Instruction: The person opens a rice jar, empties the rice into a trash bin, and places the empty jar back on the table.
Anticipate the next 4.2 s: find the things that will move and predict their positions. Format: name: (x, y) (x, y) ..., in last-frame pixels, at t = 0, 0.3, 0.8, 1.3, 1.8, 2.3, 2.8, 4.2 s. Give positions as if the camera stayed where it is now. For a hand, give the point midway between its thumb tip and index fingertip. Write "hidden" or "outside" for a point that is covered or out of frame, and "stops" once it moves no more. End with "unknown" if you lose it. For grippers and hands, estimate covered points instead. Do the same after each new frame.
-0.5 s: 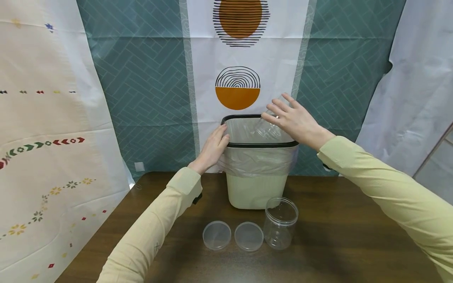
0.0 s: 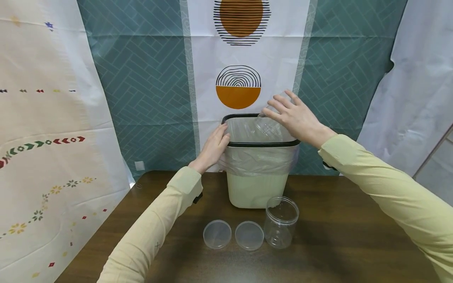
clear plastic rice jar: (278, 117) (279, 118) (278, 119) (282, 116) (291, 105) (310, 107) (326, 119) (336, 141)
right hand: (274, 115) (274, 117) (274, 117) (281, 112) (292, 108) (307, 105) (322, 115) (334, 137)

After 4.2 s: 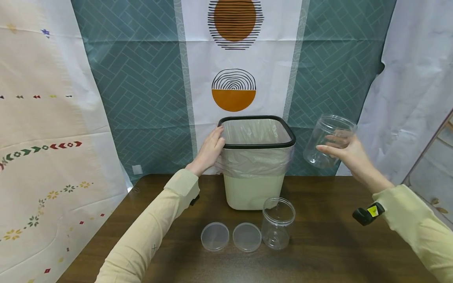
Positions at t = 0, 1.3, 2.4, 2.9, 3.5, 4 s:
clear plastic rice jar: (329, 141) (315, 180) (310, 209) (310, 215) (314, 220) (315, 220)
right hand: (328, 137) (313, 176) (306, 203) (310, 213) (313, 220) (315, 221)

